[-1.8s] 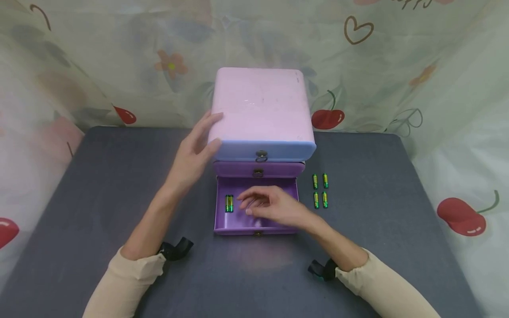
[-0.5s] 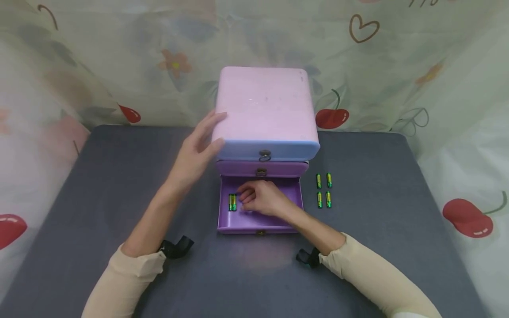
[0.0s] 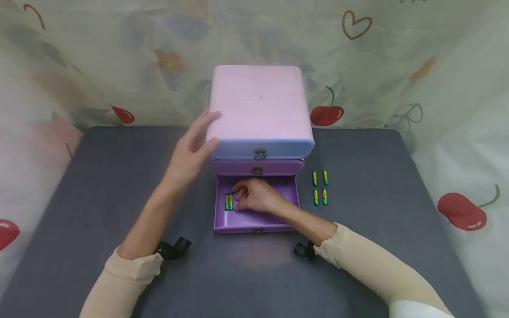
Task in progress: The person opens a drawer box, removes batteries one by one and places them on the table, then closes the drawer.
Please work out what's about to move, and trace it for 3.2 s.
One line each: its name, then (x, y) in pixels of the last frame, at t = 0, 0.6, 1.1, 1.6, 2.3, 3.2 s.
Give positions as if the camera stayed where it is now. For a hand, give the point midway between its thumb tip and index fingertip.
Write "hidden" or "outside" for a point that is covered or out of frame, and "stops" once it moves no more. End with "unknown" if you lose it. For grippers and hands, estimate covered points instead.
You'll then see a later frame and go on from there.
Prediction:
green and yellow battery: (231, 201) (230, 201) (231, 200) (231, 201) (236, 202) (257, 201)
right hand: (235, 199) (231, 201) (232, 200) (233, 200) (237, 203) (257, 202)

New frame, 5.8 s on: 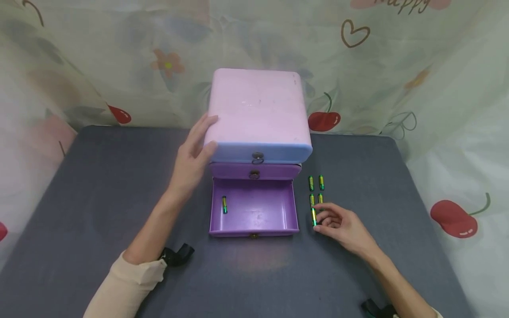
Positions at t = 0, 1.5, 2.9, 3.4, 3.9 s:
right hand: (312, 216) (312, 220) (299, 210) (278, 209) (260, 206)

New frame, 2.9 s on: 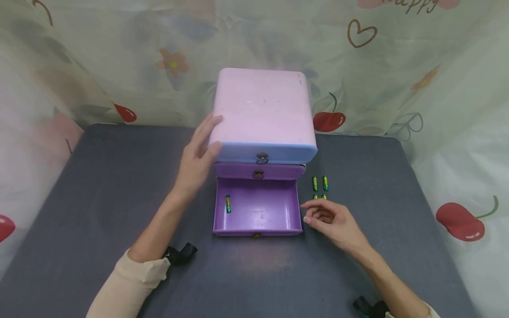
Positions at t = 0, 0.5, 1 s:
right hand: (303, 211) (281, 209) (264, 206)

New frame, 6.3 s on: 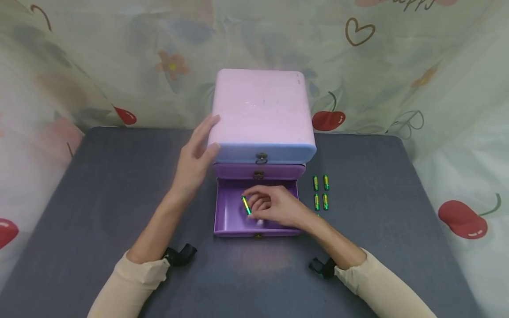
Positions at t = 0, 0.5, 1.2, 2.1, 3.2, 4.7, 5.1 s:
green and yellow battery: (247, 206) (260, 205) (281, 206) (312, 211) (332, 216) (328, 222) (327, 221)
right hand: (247, 205) (260, 205) (280, 207) (310, 210) (330, 214) (325, 219) (325, 220)

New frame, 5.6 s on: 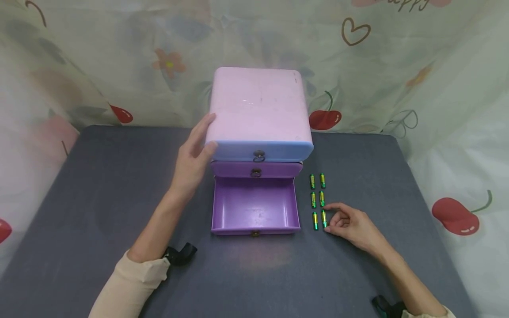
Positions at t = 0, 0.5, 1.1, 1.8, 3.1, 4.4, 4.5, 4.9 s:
right hand: (322, 216) (320, 217) (310, 226) (297, 238) (268, 240) (260, 241) (258, 241) (251, 242)

